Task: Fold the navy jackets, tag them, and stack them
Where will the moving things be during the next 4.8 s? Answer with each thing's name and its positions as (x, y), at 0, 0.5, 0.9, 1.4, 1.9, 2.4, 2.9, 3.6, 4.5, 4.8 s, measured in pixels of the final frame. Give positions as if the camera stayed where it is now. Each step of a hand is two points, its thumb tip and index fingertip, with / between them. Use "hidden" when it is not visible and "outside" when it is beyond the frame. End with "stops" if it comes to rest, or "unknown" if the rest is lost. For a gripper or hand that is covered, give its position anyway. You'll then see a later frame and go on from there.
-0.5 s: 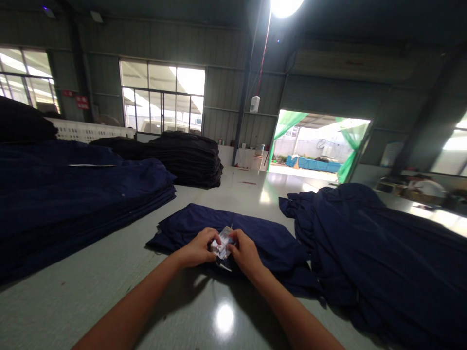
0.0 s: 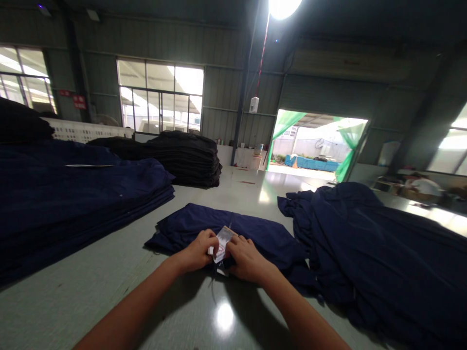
bunch of paper hang tags: (223, 243) (226, 234) (225, 231) (224, 228) (223, 230) (222, 232) (222, 233) (222, 232) (222, 222) (224, 220)
left hand: (209, 258)/(217, 255) (215, 243)/(217, 243) (212, 241)/(219, 241) (218, 238)/(218, 237) (217, 243)/(222, 236) (206, 251)/(214, 256) (202, 252)/(212, 249) (208, 237)/(210, 221) (212, 233)/(210, 225) (215, 235)/(211, 228)
right hand: (232, 268)/(226, 254) (235, 238)/(230, 237) (243, 237)/(233, 235) (236, 237)/(225, 235) (231, 247)/(225, 241) (227, 260)/(226, 253) (226, 257)/(215, 250) (227, 248)/(221, 242) (220, 249)/(225, 238) (218, 250)/(221, 241)

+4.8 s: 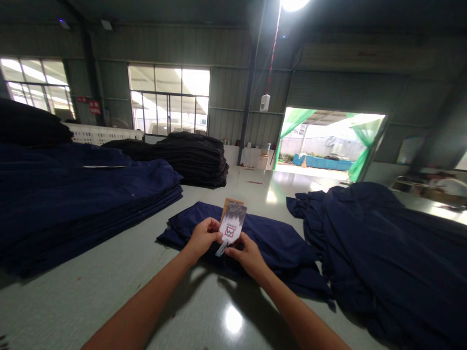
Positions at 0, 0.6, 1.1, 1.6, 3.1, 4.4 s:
bunch of paper hang tags: (232, 221) (228, 221) (224, 227) (226, 230) (228, 234) (224, 237)
left hand: (223, 235)/(219, 228) (218, 247)/(220, 228) (221, 243)/(225, 237) (227, 243)/(225, 245) (225, 247)/(231, 244) (214, 246)/(218, 236)
right hand: (227, 251)/(229, 241) (235, 245)/(233, 243) (237, 243)/(235, 243) (236, 245)/(233, 244) (237, 247)/(233, 245) (231, 262)/(228, 260)

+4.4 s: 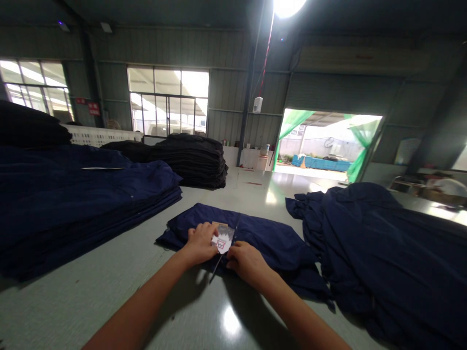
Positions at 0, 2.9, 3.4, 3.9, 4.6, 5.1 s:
folded navy zip jacket: (240, 240) (207, 286) (197, 295) (196, 302) (196, 302) (191, 314)
bunch of paper hang tags: (223, 238) hidden (196, 250) (193, 256) stops
right hand: (231, 263)/(227, 261) (240, 257)/(237, 244) (240, 261)/(248, 255) (237, 257)/(238, 243) (238, 256)/(239, 243) (256, 258)/(268, 233)

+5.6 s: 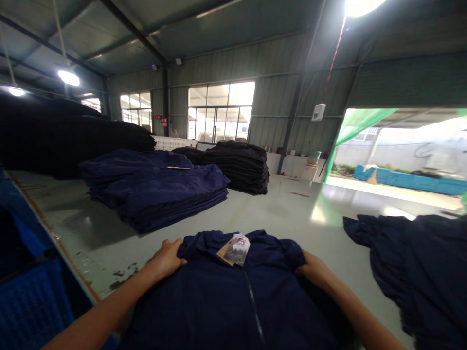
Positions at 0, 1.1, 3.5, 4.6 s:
folded navy zip jacket: (235, 294) (166, 177) (169, 181) (169, 181)
bunch of paper hang tags: (235, 250) (175, 167) hidden (175, 166)
navy hooded jacket: (431, 272) hidden hidden outside
left hand: (184, 261)/(184, 248) (143, 170)/(129, 156) (465, 286)/(458, 291) (200, 240)/(201, 228)
right hand: (300, 269)/(292, 257) (208, 160)/(215, 152) outside (289, 275)/(299, 265)

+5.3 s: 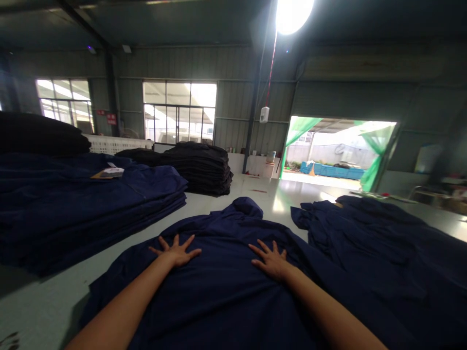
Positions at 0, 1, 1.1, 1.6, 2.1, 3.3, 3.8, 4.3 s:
navy hooded jacket: (219, 279) (207, 305) (208, 289) (197, 294) (187, 312) (216, 289) (216, 292) (221, 293)
left hand: (202, 248)/(191, 237) (193, 247)/(189, 235) (190, 248)/(185, 236) (171, 256)/(179, 242) (162, 245)/(159, 245) (183, 256)/(189, 252) (193, 263)/(195, 247) (205, 275)/(202, 248)
right hand: (251, 260)/(251, 246) (237, 257)/(242, 249) (223, 253)/(229, 239) (229, 251)/(235, 239) (200, 280)/(202, 253) (256, 265)/(256, 258) (252, 258)/(254, 252) (244, 268)/(257, 254)

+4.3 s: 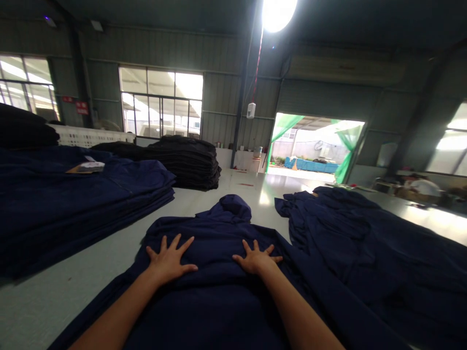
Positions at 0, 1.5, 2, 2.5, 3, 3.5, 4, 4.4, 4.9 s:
navy hooded jacket: (212, 277) (208, 277) (215, 281) (212, 280) (207, 275) (207, 276) (204, 275) (205, 268) (207, 269)
left hand: (196, 263)/(192, 239) (298, 306)/(303, 274) (281, 249)/(275, 236) (192, 261)/(181, 267) (174, 223)/(170, 214) (165, 225)/(167, 215) (180, 237)/(179, 227) (165, 214)/(172, 213) (191, 235)/(186, 224)
right hand: (232, 253)/(244, 240) (322, 255)/(320, 258) (267, 210)/(262, 208) unknown

